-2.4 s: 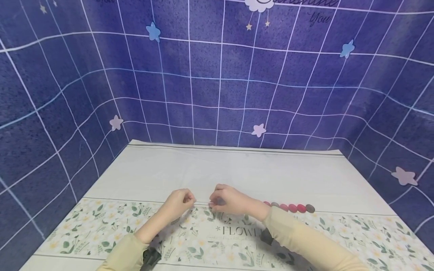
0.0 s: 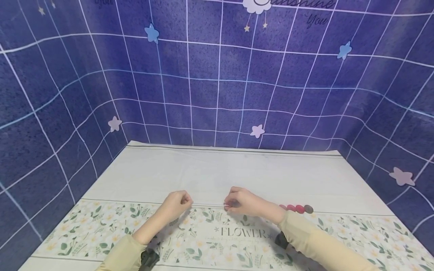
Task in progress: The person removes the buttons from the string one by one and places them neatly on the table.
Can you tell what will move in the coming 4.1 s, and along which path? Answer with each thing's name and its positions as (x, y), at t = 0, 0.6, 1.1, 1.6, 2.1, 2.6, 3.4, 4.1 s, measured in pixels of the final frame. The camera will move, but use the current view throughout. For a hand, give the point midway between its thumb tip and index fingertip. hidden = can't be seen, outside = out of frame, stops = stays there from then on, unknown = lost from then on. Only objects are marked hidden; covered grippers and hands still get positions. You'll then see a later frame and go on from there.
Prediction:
red button: (227, 205) (230, 206) (233, 205) (236, 205) (238, 206) (241, 205) stops
right hand: (221, 208) (224, 207) (227, 207) (230, 207) (232, 207) (236, 207) (238, 207) (239, 208)

